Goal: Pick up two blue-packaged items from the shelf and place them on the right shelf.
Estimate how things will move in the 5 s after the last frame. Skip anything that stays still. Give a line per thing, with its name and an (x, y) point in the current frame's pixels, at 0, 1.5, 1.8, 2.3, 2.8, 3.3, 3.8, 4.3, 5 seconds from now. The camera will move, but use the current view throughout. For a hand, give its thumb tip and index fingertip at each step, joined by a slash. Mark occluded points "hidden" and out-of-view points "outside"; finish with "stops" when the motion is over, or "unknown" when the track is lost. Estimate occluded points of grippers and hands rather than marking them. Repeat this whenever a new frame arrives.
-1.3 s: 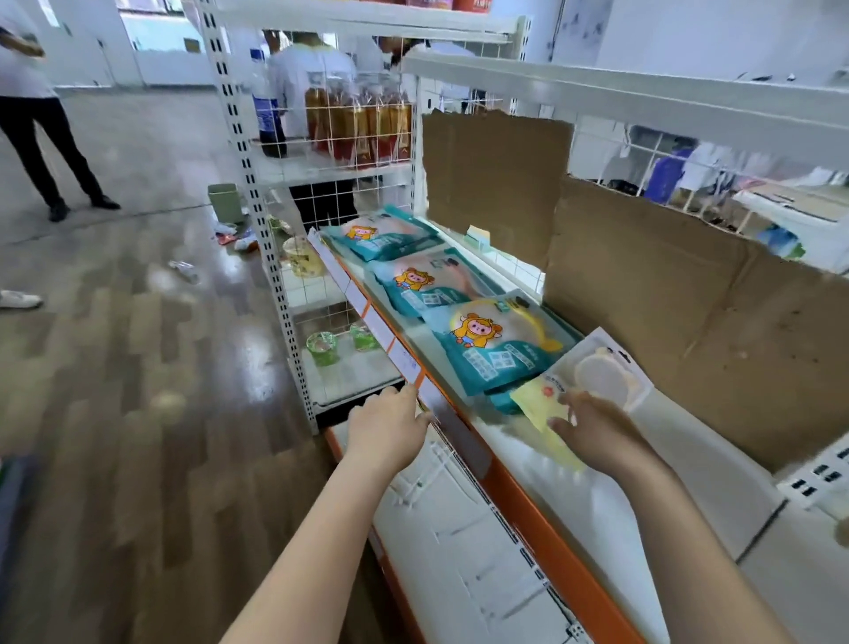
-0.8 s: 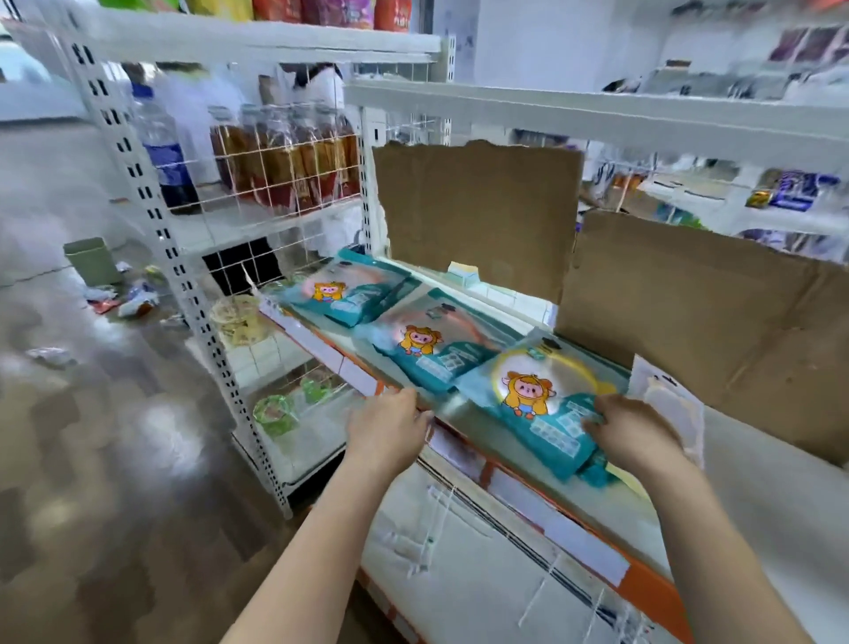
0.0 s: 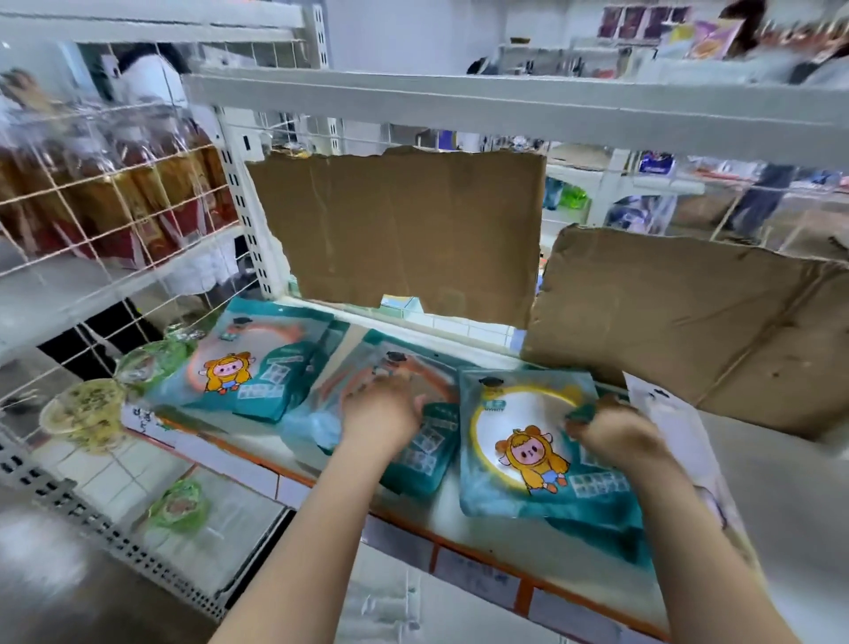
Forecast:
teal packet with yellow mirror: (535, 444) (537, 395) (572, 406) (771, 503) outside hidden hidden hidden hidden
teal packet with orange mirror: (385, 405) (397, 351) (409, 341) (525, 380) outside outside outside hidden hidden
left hand: (419, 388)/(404, 367) (367, 286)/(364, 295) (377, 285)/(377, 295) (490, 312)/(496, 312) outside outside outside unknown
right hand: (569, 406)/(597, 411) (611, 374)/(598, 403) (667, 403)/(643, 406) outside unknown

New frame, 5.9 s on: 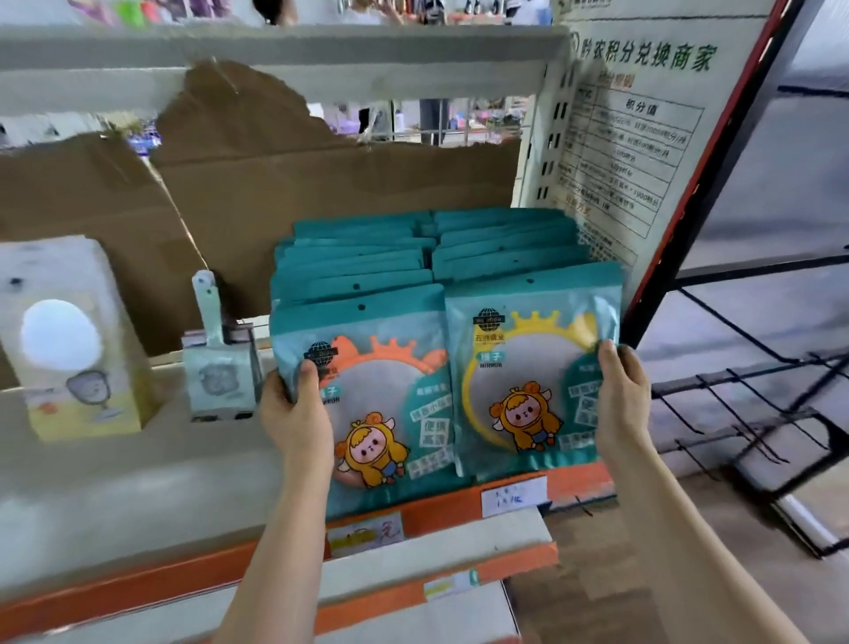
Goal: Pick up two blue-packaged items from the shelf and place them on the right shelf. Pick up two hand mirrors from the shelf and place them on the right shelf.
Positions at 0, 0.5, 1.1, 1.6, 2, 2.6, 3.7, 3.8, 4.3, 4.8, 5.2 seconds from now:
teal packet with yellow mirror: (533, 372) (541, 370) (533, 370) (539, 349) (541, 357) (539, 389) hidden hidden hidden hidden hidden
left hand: (304, 358)/(299, 356) (322, 365)/(280, 369) (518, 453)/(493, 358) (481, 447)/(476, 343) (491, 449)/(472, 347) (492, 419)/(479, 346) outside outside outside outside outside
right hand: (604, 340)/(594, 362) (612, 342)/(610, 350) (553, 377)/(609, 351) (543, 384)/(581, 349) (543, 386)/(608, 341) (541, 418)/(583, 375) (67, 541)/(74, 472) (2, 571)/(16, 498) outside outside outside

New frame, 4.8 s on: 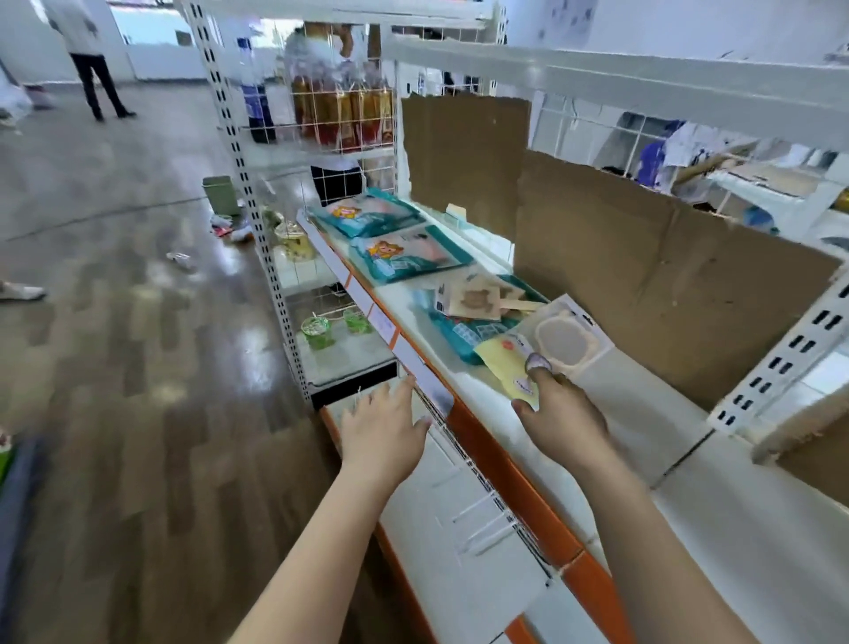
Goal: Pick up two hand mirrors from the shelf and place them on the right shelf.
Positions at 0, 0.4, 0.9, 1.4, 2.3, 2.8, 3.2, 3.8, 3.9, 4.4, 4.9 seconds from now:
beige hand mirror in pinkish sleeve: hidden hidden (468, 304) (468, 304) (477, 308) (479, 274) (480, 257) (493, 280) (508, 305) (629, 505) outside
beige hand mirror in sleeve: (475, 299) (475, 299) (475, 299) (487, 305) (485, 304) (486, 291) (499, 283) (515, 326) (526, 356) outside outside
left hand: (428, 407)/(407, 365) (391, 329)/(383, 301) (390, 286)/(394, 261) (453, 265)/(455, 259) (505, 287)/(517, 285) (502, 259)/(504, 261) (488, 236)/(490, 241) (511, 251)/(503, 263) (527, 273)/(523, 283) (661, 450)/(644, 466) outside
right hand: (515, 395)/(530, 369) (475, 329)/(492, 308) (471, 302)/(489, 302) (502, 290)/(514, 301) (462, 300)/(521, 295) (502, 290)/(509, 284) (518, 281)/(520, 283) (552, 329)/(543, 320) (565, 364)/(557, 353) outside outside

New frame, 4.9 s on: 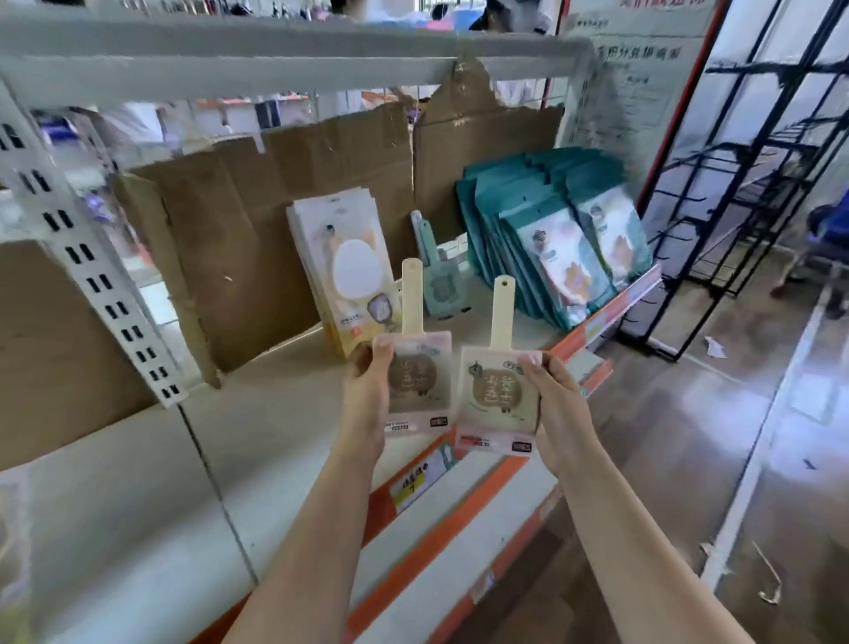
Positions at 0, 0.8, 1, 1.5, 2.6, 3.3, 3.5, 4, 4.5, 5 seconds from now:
beige hand mirror in pinkish sleeve: (413, 373) (446, 283) (448, 279) (432, 288) (423, 275) (427, 275) (429, 273) hidden hidden hidden
beige hand mirror in sleeve: (497, 389) (498, 266) (490, 260) (471, 274) (432, 288) (436, 288) (438, 288) (444, 285) (444, 285) hidden
left hand: (387, 336)/(399, 340) (425, 266)/(433, 265) (426, 265)/(435, 261) (420, 271)/(418, 272) (430, 275)/(401, 260) (437, 276)/(401, 261) (438, 275)/(402, 259) (439, 329)/(410, 301) (399, 464)/(347, 466) outside
right hand: (520, 358)/(518, 367) (505, 241)/(505, 243) (497, 237)/(500, 238) (479, 247)/(473, 250) (441, 268)/(432, 258) (445, 264)/(443, 258) (445, 268)/(444, 259) (460, 305)/(453, 272) (437, 408)/(411, 384) outside/(199, 643)

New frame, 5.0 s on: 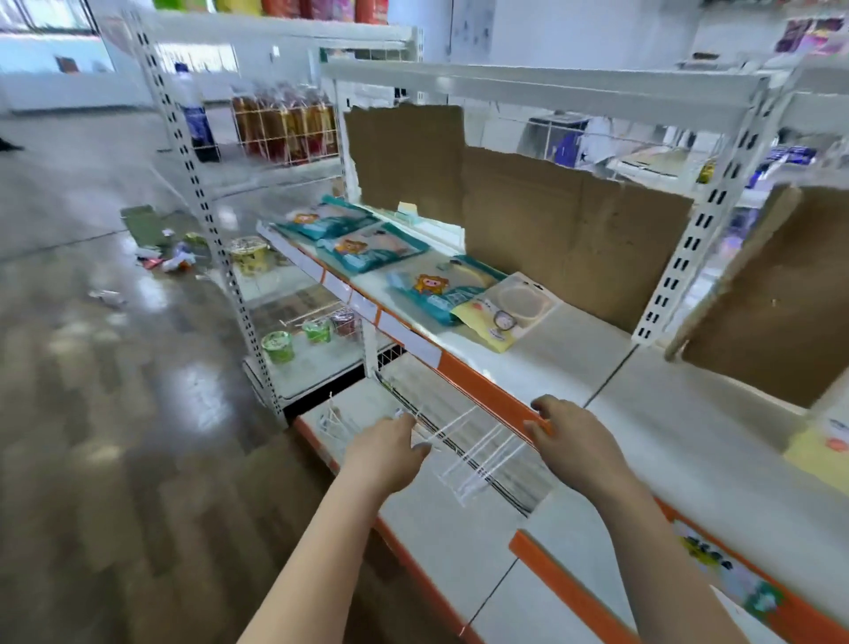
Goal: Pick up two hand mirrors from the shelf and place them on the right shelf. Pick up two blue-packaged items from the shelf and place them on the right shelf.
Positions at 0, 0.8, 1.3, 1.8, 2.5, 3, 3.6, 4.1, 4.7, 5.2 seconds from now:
teal packet with orange mirror: (322, 219) (322, 219) (322, 219) (322, 219) (327, 224) (331, 222) (328, 206) (323, 199) (320, 205) (376, 259)
teal packet with orange mirror: (370, 247) (370, 247) (370, 247) (370, 247) (369, 254) (372, 255) (380, 235) (380, 208) (361, 238) (376, 323)
left hand: (428, 434)/(413, 412) (298, 306)/(291, 296) (293, 257)/(287, 246) (299, 211)/(302, 208) (327, 218)/(315, 208) (327, 211)/(321, 208) (318, 184)/(320, 197) (311, 177)/(313, 180) (316, 182)/(318, 181) (381, 223)/(381, 228)
right hand: (523, 413)/(529, 402) (392, 289)/(401, 281) (382, 258)/(389, 253) (381, 252)/(394, 252) (371, 258)/(399, 254) (388, 260)/(392, 260) (399, 233)/(399, 235) (405, 205)/(397, 216) (381, 250)/(374, 250) (390, 360)/(384, 354)

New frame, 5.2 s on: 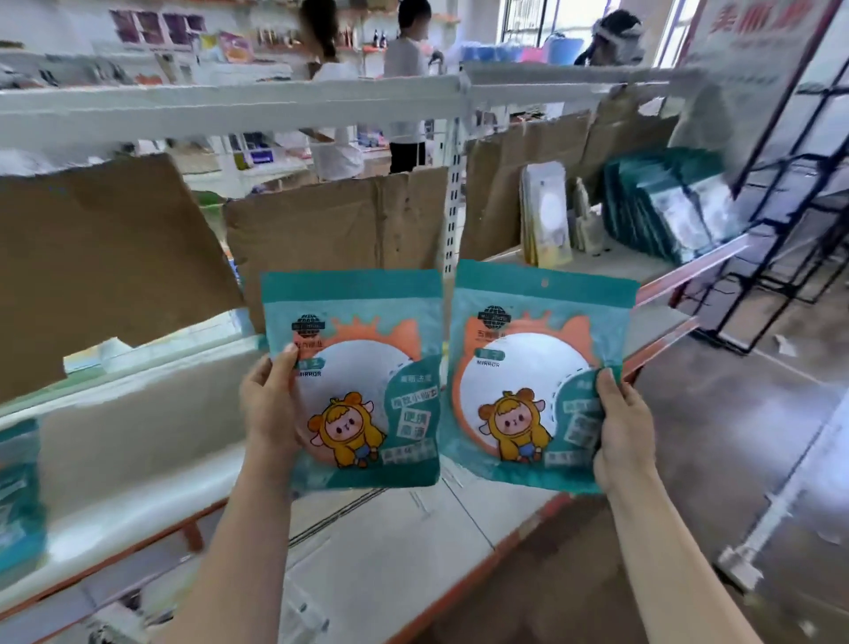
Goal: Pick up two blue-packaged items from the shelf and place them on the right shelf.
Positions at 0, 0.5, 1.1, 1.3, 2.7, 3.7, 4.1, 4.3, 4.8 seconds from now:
teal packet with orange mirror: (356, 380) (546, 343) (638, 276) (651, 265) (686, 206) (670, 222) stops
teal packet with orange mirror: (537, 378) (724, 366) (782, 301) (792, 289) (777, 204) (733, 192) (726, 202) (719, 206) (714, 208)
left hand: (296, 347)/(309, 350) (507, 305)/(515, 310) (611, 242)/(617, 244) (626, 232)/(632, 234) (673, 186)/(675, 187) (673, 204)/(660, 216) (675, 205)/(658, 219) (676, 210)/(657, 217) (688, 215)/(660, 213)
right hand: (598, 370)/(586, 376) (789, 371)/(775, 374) (845, 307)/(826, 310) outside/(835, 297) (808, 204)/(801, 208) (744, 182)/(747, 185) (744, 192)/(741, 201) (737, 196)/(731, 203) (729, 211)/(737, 202)

